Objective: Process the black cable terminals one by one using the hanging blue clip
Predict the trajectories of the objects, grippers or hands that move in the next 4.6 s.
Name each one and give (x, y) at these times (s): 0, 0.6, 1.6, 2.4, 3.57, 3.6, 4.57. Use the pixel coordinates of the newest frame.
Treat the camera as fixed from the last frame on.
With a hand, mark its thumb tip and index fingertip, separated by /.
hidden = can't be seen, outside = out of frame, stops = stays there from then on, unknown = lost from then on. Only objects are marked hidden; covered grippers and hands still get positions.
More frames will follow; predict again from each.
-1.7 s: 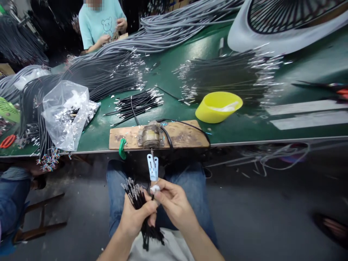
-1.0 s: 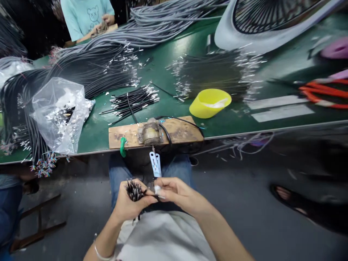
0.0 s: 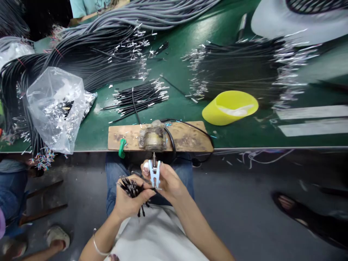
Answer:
bundle of short black cables: (134, 191) (136, 201) (133, 200) (136, 202) (131, 192) (131, 193) (130, 202)
left hand: (154, 188)/(152, 192) (153, 202)/(155, 208) (152, 200)/(148, 199) (156, 200)/(147, 201) (153, 191)/(150, 192) (153, 191)/(150, 192) (143, 188)/(144, 194)
right hand: (159, 164)/(145, 170) (151, 196)/(150, 189) (152, 190)/(152, 196) (153, 188)/(155, 198) (157, 161)/(145, 169) (157, 160)/(146, 168) (143, 196)/(138, 193)

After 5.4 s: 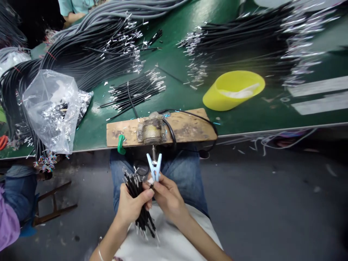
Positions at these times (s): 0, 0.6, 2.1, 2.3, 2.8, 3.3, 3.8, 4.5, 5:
bundle of short black cables: (139, 199) (142, 201) (134, 193) (138, 197) (144, 202) (138, 197) (140, 201) (135, 193) (133, 192)
left hand: (153, 188)/(150, 197) (157, 191)/(150, 193) (152, 189)/(151, 188) (153, 191)/(155, 192) (162, 198)/(158, 199) (149, 185)/(142, 186) (152, 187)/(152, 196) (156, 195)/(154, 197) (153, 186)/(152, 190)
right hand: (151, 180)/(150, 189) (161, 183)/(158, 190) (162, 167)/(158, 172) (153, 184)/(157, 185) (153, 181)/(154, 191) (151, 182)/(152, 187) (156, 181)/(151, 179) (161, 191)/(157, 193) (158, 156)/(147, 159)

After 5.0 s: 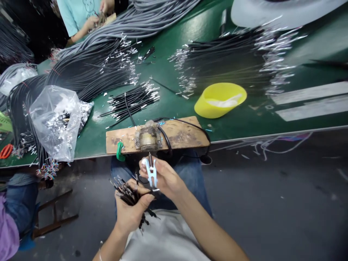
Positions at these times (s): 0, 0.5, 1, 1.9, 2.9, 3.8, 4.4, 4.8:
bundle of short black cables: (132, 199) (131, 199) (139, 204) (139, 203) (131, 194) (140, 206) (140, 211) (144, 212)
left hand: (151, 193)/(150, 197) (152, 194)/(151, 197) (156, 205)/(151, 215) (156, 197)/(150, 203) (153, 191)/(149, 194) (156, 200)/(153, 207) (150, 195)/(148, 201) (157, 200)/(151, 204)
right hand: (153, 163)/(144, 166) (159, 172)/(154, 176) (147, 194)/(147, 198) (151, 186)/(153, 194) (155, 162)/(144, 169) (147, 191)/(148, 195) (156, 186)/(147, 191) (155, 188)/(156, 196)

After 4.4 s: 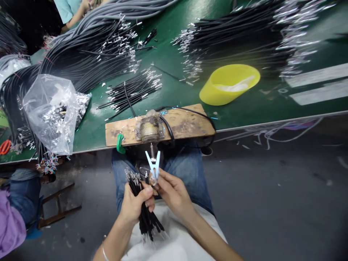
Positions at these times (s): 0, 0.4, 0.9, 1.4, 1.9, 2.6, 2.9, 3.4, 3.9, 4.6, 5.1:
bundle of short black cables: (141, 202) (145, 203) (137, 192) (136, 188) (134, 189) (141, 202) (142, 203) (140, 205) (137, 194) (134, 187) (135, 194)
left hand: (151, 186)/(149, 192) (159, 191)/(152, 195) (159, 191)/(158, 195) (154, 179)/(154, 187) (154, 181)/(155, 189) (160, 198)/(151, 205) (150, 185)/(150, 193) (149, 187)/(153, 198) (158, 190)/(155, 194) (153, 179)/(154, 186) (151, 188)/(153, 187)
right hand: (157, 177)/(149, 183) (156, 179)/(158, 187) (156, 179)/(156, 180) (158, 148)/(143, 157) (162, 146)/(147, 158) (146, 186)/(145, 191) (154, 179)/(155, 190) (149, 182)/(150, 185) (157, 182)/(155, 187) (156, 151)/(144, 160) (158, 177)/(160, 180)

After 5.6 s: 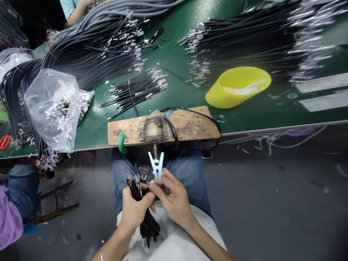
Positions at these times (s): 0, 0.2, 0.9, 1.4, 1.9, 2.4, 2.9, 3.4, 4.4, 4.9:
bundle of short black cables: (141, 202) (143, 205) (143, 205) (140, 196) (137, 193) (138, 193) (140, 200) (141, 201) (136, 195) (137, 188)
right hand: (153, 180)/(154, 191) (153, 181)/(152, 189) (154, 182)/(153, 189) (162, 185)/(159, 191) (160, 152)/(145, 158) (171, 159)/(159, 164) (154, 180)/(159, 192) (159, 180)/(148, 185) (161, 172)/(157, 177) (161, 151)/(146, 159)

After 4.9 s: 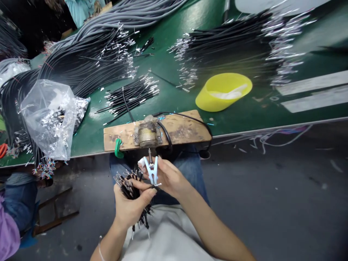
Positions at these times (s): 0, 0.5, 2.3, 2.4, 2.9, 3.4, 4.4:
bundle of short black cables: (134, 194) (132, 205) (134, 198) (132, 199) (144, 213) (139, 207) (135, 200)
left hand: (154, 188)/(152, 192) (147, 195)/(148, 200) (135, 181)/(137, 175) (132, 182)/(139, 181) (156, 207)/(150, 208) (151, 192)/(151, 199) (159, 202)/(156, 202)
right hand: (155, 156)/(142, 164) (151, 195)/(150, 194) (139, 204)/(131, 200) (140, 204)/(134, 202) (144, 195)/(148, 203) (149, 186)/(146, 193) (154, 193)/(156, 196)

